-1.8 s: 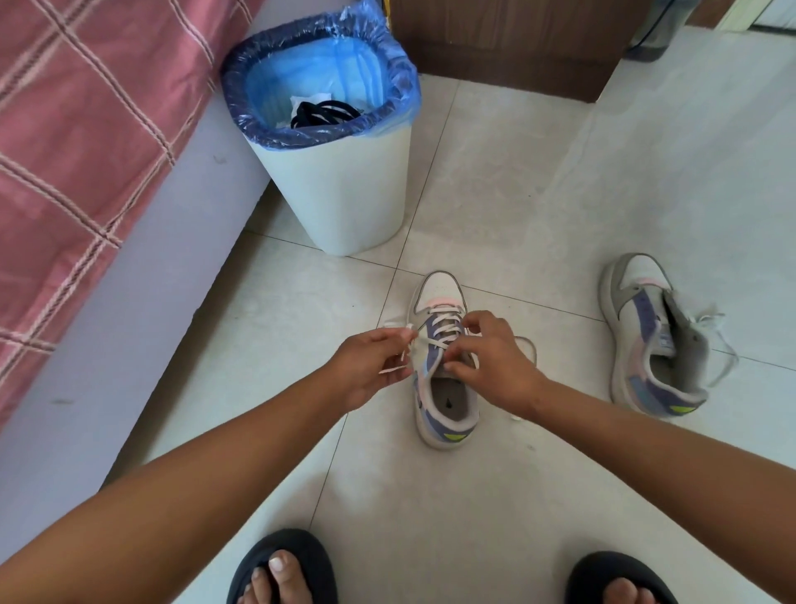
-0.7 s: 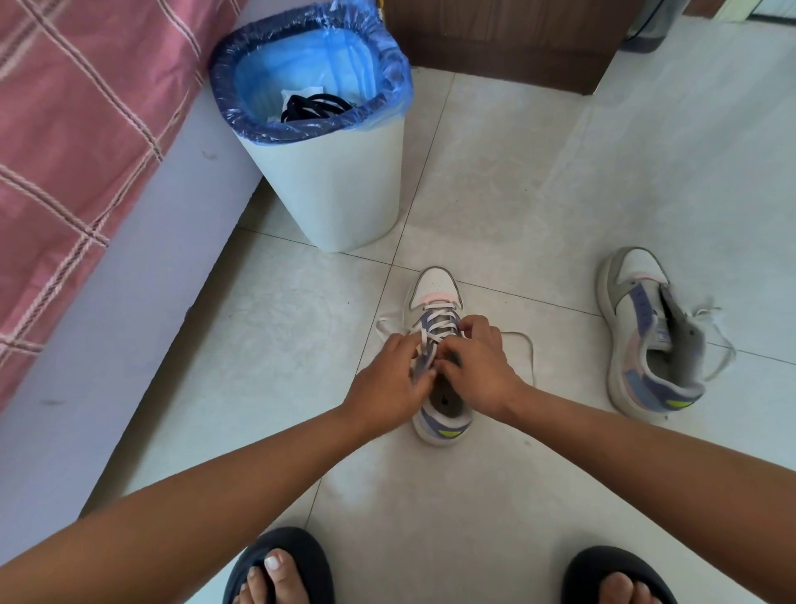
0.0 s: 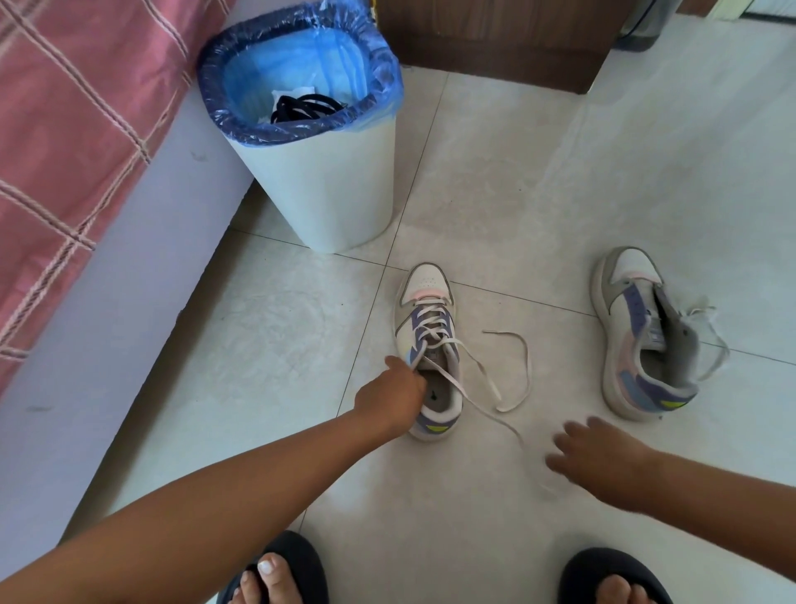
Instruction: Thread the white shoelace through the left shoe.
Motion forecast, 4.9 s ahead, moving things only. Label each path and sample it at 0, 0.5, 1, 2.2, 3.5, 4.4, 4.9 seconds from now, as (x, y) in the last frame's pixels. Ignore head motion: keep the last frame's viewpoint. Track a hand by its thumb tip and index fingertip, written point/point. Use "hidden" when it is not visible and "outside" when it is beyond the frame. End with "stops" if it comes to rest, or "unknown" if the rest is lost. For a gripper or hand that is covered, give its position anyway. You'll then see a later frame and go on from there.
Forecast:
left hand: (410, 371)/(390, 363) (413, 371)/(396, 367) (413, 373)/(398, 364) (415, 341)/(407, 345) (415, 337)/(405, 341) (405, 387)/(409, 385) (416, 363)/(399, 381)
right hand: (599, 523)/(582, 489) (432, 375)/(435, 379) (435, 411)/(443, 414) (454, 350)/(465, 338) (431, 352)/(432, 356) (438, 386)/(447, 395) (469, 341)/(475, 339)

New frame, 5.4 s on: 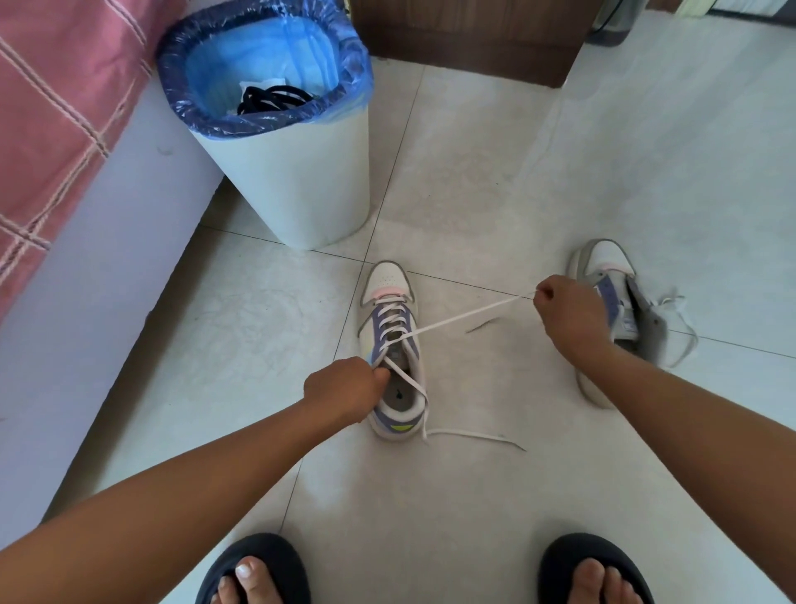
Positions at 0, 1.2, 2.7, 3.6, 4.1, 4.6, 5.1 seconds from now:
white and purple sneaker: (392, 350) (353, 350) stops
white shoelace: (412, 334) (371, 334) (381, 326) (374, 330) (364, 330) stops
left hand: (378, 363)/(365, 394) (338, 369)/(321, 395) (328, 393)/(335, 383) (345, 339)/(334, 356) (362, 342)/(365, 342) stops
right hand: (547, 290)/(541, 295) (538, 319)/(526, 322) (535, 248)/(520, 253) (443, 329)/(442, 319) (389, 338)/(387, 326) (381, 336)/(377, 329) (371, 340)/(373, 330)

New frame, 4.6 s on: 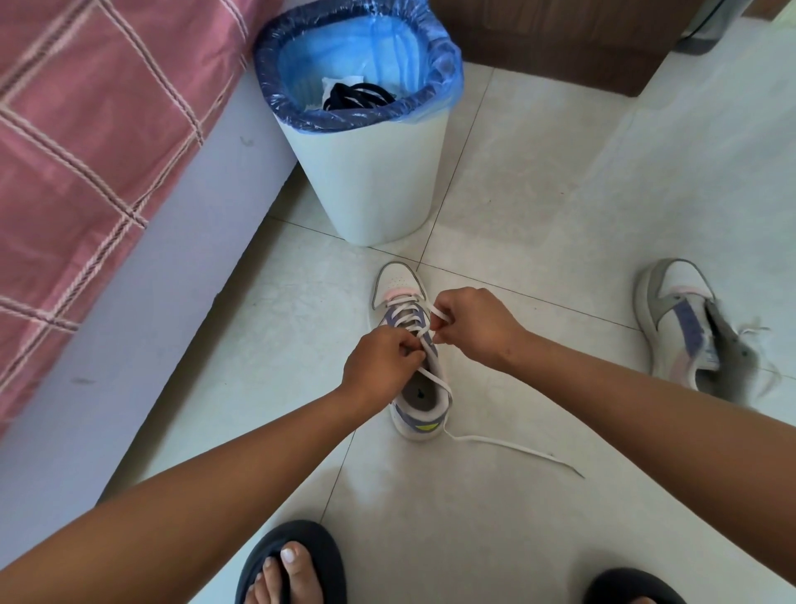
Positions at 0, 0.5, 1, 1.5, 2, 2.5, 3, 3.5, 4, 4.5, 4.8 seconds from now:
white and purple sneaker: (412, 349) (413, 349) (415, 349) (411, 351) (415, 350) (436, 348) (435, 351) (432, 355) (433, 355) (435, 355) (434, 361)
white shoelace: (423, 331) (423, 333) (422, 342) (407, 362) (417, 335) (442, 359) (437, 357) (440, 344) stops
left hand: (419, 347)/(420, 348) (422, 345)/(421, 344) (412, 349)/(408, 357) (241, 458)/(251, 465) (425, 358)/(416, 351) (444, 415)/(429, 420) (404, 367)/(400, 385) (424, 314)/(418, 318) (436, 309)/(434, 309) (430, 311)/(426, 314) (433, 312)/(430, 317)
right hand: (437, 339)/(437, 332) (427, 342)/(432, 333) (430, 357)/(453, 322) (436, 364)/(454, 355) (433, 359)/(449, 354) (448, 362)/(461, 352) (437, 383)/(460, 376) (460, 312)/(461, 318) (463, 311)/(455, 311) (470, 328)/(456, 304) (461, 318)/(467, 315)

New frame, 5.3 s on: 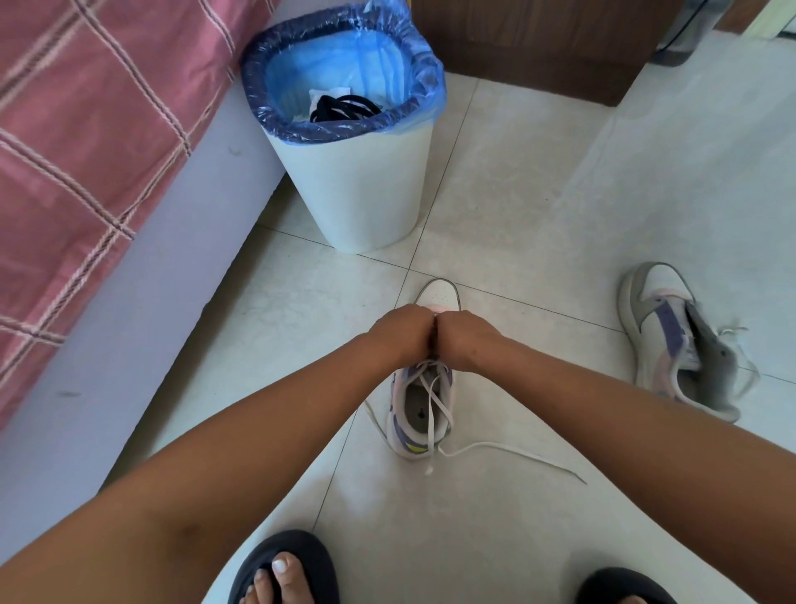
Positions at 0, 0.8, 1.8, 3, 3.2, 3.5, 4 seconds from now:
left hand: (423, 336)/(423, 337) (427, 327)/(422, 333) (431, 350)/(431, 346) (419, 339)/(410, 352) (427, 339)/(421, 347) (417, 345)/(417, 349) (426, 330)/(425, 338)
right hand: (439, 348)/(429, 332) (445, 326)/(450, 344) (443, 344)/(445, 361) (444, 332)/(454, 351) (436, 333)/(448, 347) (449, 337)/(450, 347) (442, 334)/(445, 336)

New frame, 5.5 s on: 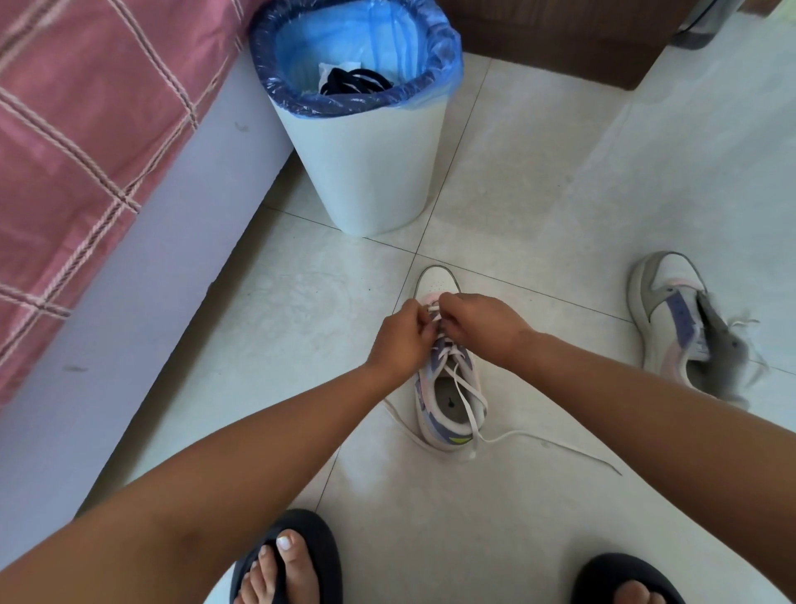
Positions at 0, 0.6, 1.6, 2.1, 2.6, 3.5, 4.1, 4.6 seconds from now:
left hand: (432, 319)/(427, 323) (434, 331)/(425, 336) (430, 327)/(423, 326) (432, 333)/(425, 334) (430, 335)/(429, 338) (431, 323)/(421, 338) (421, 339)/(416, 357) (419, 335)/(420, 342)
right hand: (447, 313)/(446, 310) (453, 325)/(453, 321) (454, 338)/(456, 336) (455, 337)/(455, 335) (455, 337)/(457, 336) (445, 330)/(456, 344) (462, 334)/(473, 353) (458, 333)/(467, 344)

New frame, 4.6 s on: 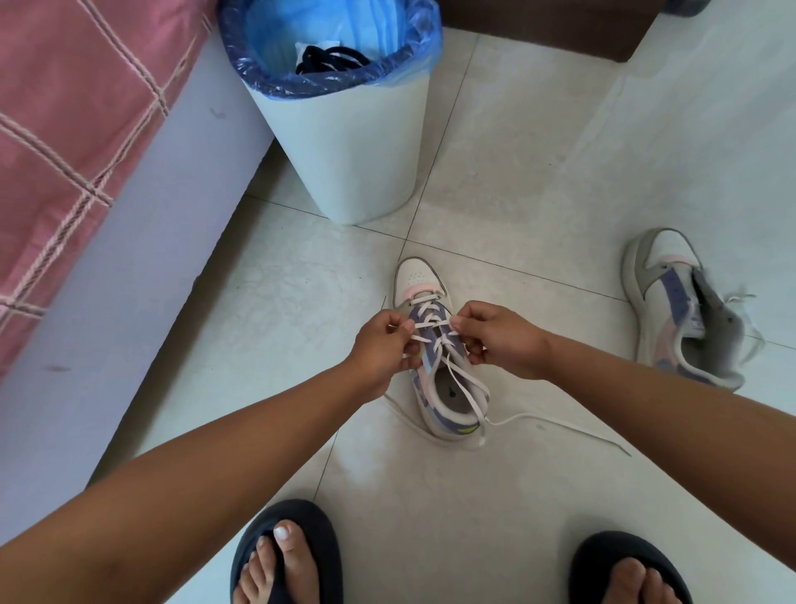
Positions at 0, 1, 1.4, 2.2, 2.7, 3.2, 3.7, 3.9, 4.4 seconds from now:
white shoelace: (439, 340) (446, 345) (450, 346) (443, 345) (441, 346) (445, 374) (453, 387) (481, 354) (451, 287)
left hand: (410, 323)/(411, 329) (445, 341)/(431, 332) (442, 338)/(421, 349) (420, 327)/(414, 351) (423, 374)/(410, 322) (448, 380)/(444, 309) (450, 381)/(446, 308) (459, 382)/(449, 360) (432, 285)/(437, 298)
right hand: (449, 319)/(458, 329) (452, 336)/(454, 352) (468, 343)/(475, 366) (450, 336)/(456, 349) (444, 373)/(471, 364) (439, 412)/(458, 454) (456, 399)/(475, 439) (473, 314)/(496, 350) (433, 351)/(435, 352)

